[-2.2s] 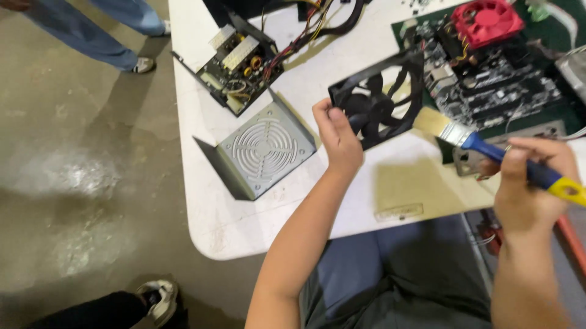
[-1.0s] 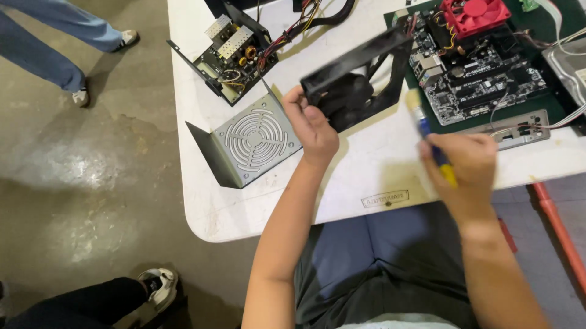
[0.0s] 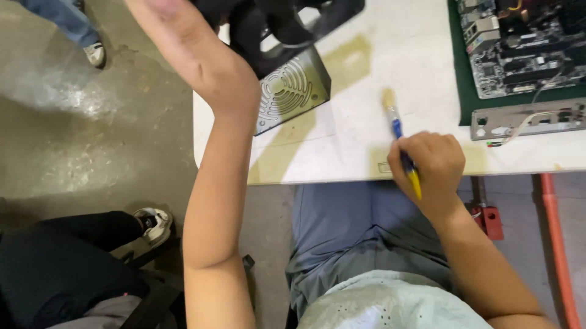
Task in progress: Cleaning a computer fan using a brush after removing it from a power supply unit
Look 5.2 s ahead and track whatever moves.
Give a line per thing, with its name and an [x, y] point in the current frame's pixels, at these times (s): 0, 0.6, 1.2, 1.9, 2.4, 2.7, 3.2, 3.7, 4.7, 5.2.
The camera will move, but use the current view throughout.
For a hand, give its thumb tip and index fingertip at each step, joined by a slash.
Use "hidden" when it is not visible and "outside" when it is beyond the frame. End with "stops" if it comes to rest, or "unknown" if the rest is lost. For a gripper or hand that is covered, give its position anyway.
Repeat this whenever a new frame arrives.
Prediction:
black computer fan: [279, 18] [428, 22] [425, 24] [419, 23] [416, 26] [420, 27] [422, 29] [430, 35] [427, 31] [420, 31]
paintbrush with blue and yellow handle: [401, 143] [547, 129] [453, 123] [455, 106] [465, 100] [451, 113] [455, 113] [499, 110] [453, 123] [496, 102]
left hand: [167, 9]/outside [354, 29]/[359, 8] [384, 49]/[375, 33] [377, 41]/[365, 30] [370, 43]/[363, 32] [377, 45]/[368, 34] [379, 48]/[370, 36] [383, 51]/[376, 37] [372, 47]/[373, 35] [369, 44]/[368, 31]
right hand: [394, 157]/[388, 166] [544, 130]/[562, 133] [440, 132]/[447, 132] [447, 124]/[454, 120] [458, 118]/[468, 116] [457, 121]/[465, 123] [458, 120]/[470, 122] [490, 131]/[504, 124] [465, 124]/[468, 132] [498, 110]/[506, 121]

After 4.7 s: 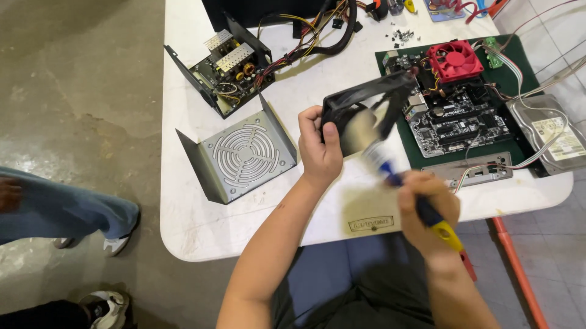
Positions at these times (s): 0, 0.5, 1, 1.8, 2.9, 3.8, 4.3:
paintbrush with blue and yellow handle: [403, 185] [431, 168] [431, 178] [394, 180] [399, 189] [426, 164] [404, 181]
left hand: [324, 125]/[325, 114] [322, 123]/[320, 110] [332, 111]/[317, 106] [334, 114]/[318, 109] [342, 121]/[327, 116] [332, 132]/[321, 123] [329, 123]/[315, 121]
right hand: [413, 185]/[417, 191] [435, 175]/[443, 183] [432, 183]/[433, 181] [389, 176]/[395, 181] [387, 182]/[393, 187] [430, 159]/[428, 172] [404, 175]/[405, 182]

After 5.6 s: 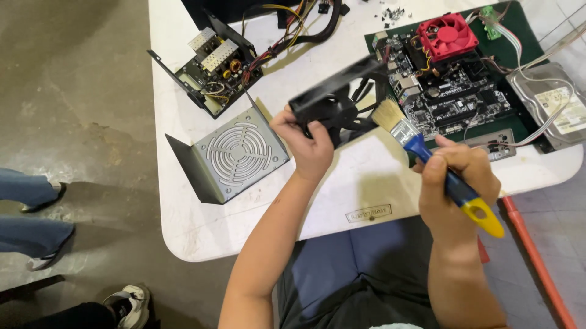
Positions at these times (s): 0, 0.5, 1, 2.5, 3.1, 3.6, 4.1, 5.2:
black computer fan: [340, 102] [342, 105] [351, 106] [352, 105] [347, 106] [350, 114] [344, 110] [338, 106]
paintbrush with blue and yellow handle: [434, 165] [387, 169] [406, 165] [384, 151] [396, 160] [398, 163] [420, 150] [396, 155]
left hand: [310, 124]/[299, 121] [326, 117]/[306, 108] [333, 114]/[320, 118] [332, 122]/[322, 119] [318, 121]/[310, 119] [327, 134]/[319, 124] [316, 125]/[308, 118] [315, 120]/[305, 112]
right hand: [434, 156]/[438, 162] [381, 168]/[386, 169] [404, 165]/[409, 163] [374, 152]/[380, 150] [398, 155]/[401, 159] [397, 157]/[395, 161] [415, 150]/[413, 151] [403, 150]/[402, 154]

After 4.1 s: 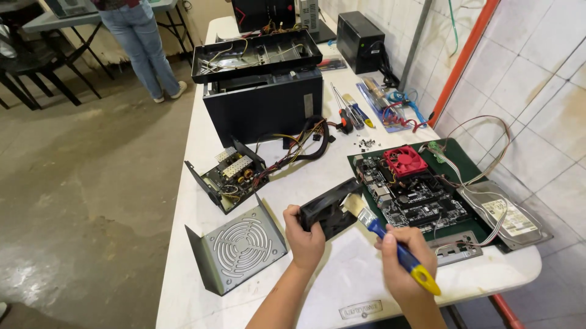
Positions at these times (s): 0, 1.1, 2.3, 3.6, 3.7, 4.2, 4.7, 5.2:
black computer fan: [331, 208] [326, 205] [323, 205] [328, 198] [328, 200] [329, 203] [327, 202] [342, 212]
paintbrush with blue and yellow handle: [389, 240] [371, 244] [379, 253] [359, 269] [369, 268] [378, 267] [381, 264] [383, 258]
left hand: [309, 220]/[303, 214] [308, 216]/[300, 209] [301, 214]/[297, 214] [313, 221]/[306, 212] [311, 221]/[304, 213] [306, 216]/[308, 218] [306, 219]/[305, 216] [315, 230]/[314, 223]
right hand: [385, 240]/[385, 241] [376, 239]/[377, 243] [375, 263]/[378, 258] [352, 268]/[356, 274] [363, 267]/[367, 269] [370, 265]/[374, 264] [375, 256]/[378, 260] [377, 253]/[379, 252]

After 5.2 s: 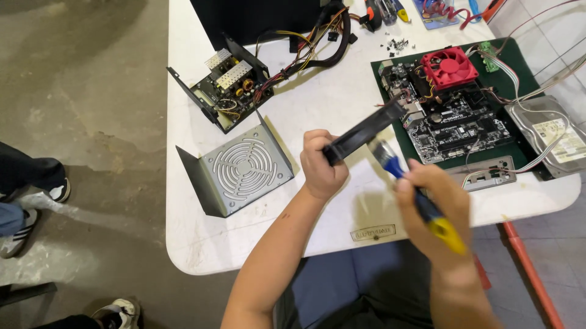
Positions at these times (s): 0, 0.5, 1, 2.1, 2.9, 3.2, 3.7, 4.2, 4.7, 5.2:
black computer fan: [363, 133] [358, 129] [358, 128] [346, 123] [418, 133] [415, 125] [355, 119] [340, 124] stops
paintbrush with blue and yellow handle: [412, 189] [430, 180] [443, 199] [449, 160] [475, 156] [462, 149] [395, 148] [365, 159] [362, 158] [371, 159]
left hand: [328, 153]/[329, 145] [322, 142]/[319, 145] [319, 142]/[321, 149] [324, 149]/[321, 145] [361, 152]/[366, 134] [363, 149]/[340, 114] [341, 134]/[328, 121] [336, 136]/[323, 128] [336, 127]/[325, 128] [334, 132]/[324, 128]
right hand: [405, 183]/[408, 183] [426, 170]/[434, 172] [437, 188]/[440, 195] [444, 168]/[438, 152] [456, 157]/[472, 153] [443, 162]/[462, 155] [372, 156]/[389, 149] [350, 179]/[355, 165] [349, 181]/[349, 167] [355, 172]/[362, 169]

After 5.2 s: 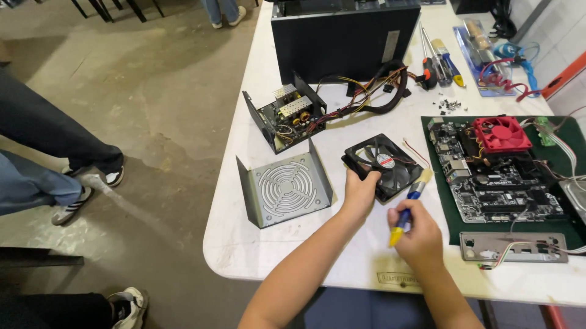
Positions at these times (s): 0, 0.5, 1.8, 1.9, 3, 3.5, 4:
black computer fan: [382, 166] [384, 167] [379, 160] [377, 154] [363, 154] [365, 159] [377, 157]
paintbrush with blue and yellow handle: [410, 206] [442, 212] [501, 109] [518, 98] [417, 181] [443, 162] [455, 164]
left hand: [376, 173]/[368, 168] [380, 178]/[370, 168] [366, 159]/[368, 143] [363, 162]/[365, 140] [345, 155]/[354, 144] [349, 161]/[353, 149] [374, 165]/[371, 147]
right hand: [392, 214]/[399, 213] [437, 210]/[432, 206] [495, 119]/[493, 105] [510, 115]/[520, 94] [415, 191]/[410, 178] [444, 165]/[435, 153] [465, 164]/[457, 162]

